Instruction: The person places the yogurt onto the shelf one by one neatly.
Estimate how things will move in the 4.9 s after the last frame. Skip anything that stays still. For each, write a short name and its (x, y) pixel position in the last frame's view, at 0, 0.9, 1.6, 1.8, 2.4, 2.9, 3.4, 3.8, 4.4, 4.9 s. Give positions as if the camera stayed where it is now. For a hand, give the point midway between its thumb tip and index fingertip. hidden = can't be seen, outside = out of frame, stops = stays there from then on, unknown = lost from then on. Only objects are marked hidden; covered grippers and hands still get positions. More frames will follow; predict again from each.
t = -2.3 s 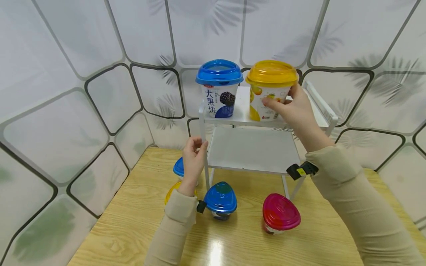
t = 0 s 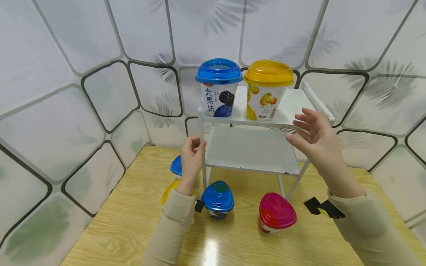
right hand: (294, 123) (293, 169) (301, 199) (302, 203) (295, 214) (290, 218) (284, 218) (279, 217) (276, 216) (277, 215)

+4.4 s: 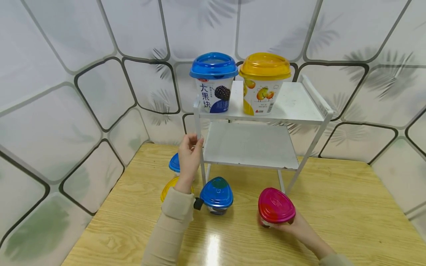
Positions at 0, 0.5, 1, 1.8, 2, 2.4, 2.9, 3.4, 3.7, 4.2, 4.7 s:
yogurt cup with pink lid: (276, 208) (275, 207) (275, 207) (278, 200) (283, 195) (297, 179) (313, 156) (329, 121) (334, 97) (326, 83) (321, 86)
right hand: (276, 211) (276, 210) (276, 209) (279, 204) (284, 198) (296, 183) (312, 158) (325, 125) (330, 101) (323, 86) (318, 88)

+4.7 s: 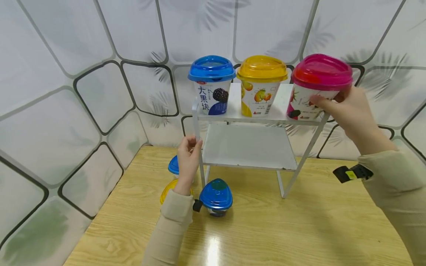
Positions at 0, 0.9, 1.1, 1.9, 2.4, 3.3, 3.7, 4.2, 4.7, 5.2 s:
left hand: (200, 140) (200, 141) (200, 141) (200, 141) (200, 141) (199, 158) (205, 176) (205, 197) (204, 208) (207, 201)
right hand: (315, 90) (312, 89) (313, 91) (308, 138) (307, 137) (312, 133) stops

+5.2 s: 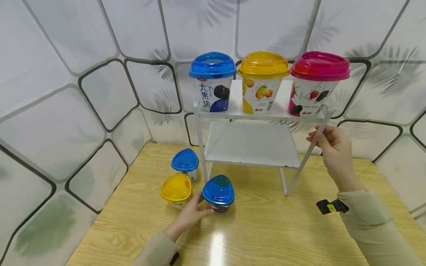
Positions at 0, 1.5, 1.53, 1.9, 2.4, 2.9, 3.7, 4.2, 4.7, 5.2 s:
yogurt cup with blue lid: (218, 194) (225, 193) (226, 193) (230, 195) (240, 193) (250, 176) (249, 142) stops
left hand: (209, 198) (225, 190) (226, 190) (229, 193) (241, 191) (250, 176) (248, 139) (251, 139) (250, 139) (247, 144)

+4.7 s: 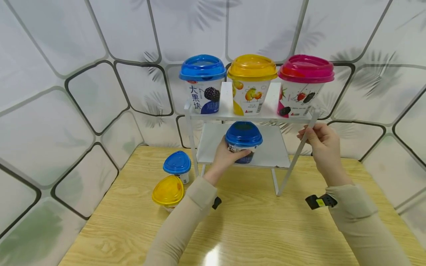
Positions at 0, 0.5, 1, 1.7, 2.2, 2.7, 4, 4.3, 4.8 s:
yogurt cup with blue lid: (243, 143) (243, 143) (253, 142) (274, 142) (282, 142) stops
left hand: (241, 140) (238, 145) (247, 145) (266, 144) (275, 143) (278, 143) (270, 156) (267, 163) (257, 170)

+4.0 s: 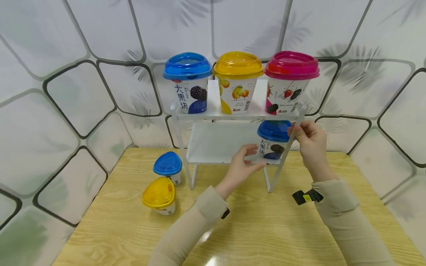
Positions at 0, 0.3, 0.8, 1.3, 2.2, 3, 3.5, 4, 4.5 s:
left hand: (260, 154) (257, 161) (248, 168) (231, 173) (180, 177) (142, 189) (152, 199) (162, 199) (166, 197)

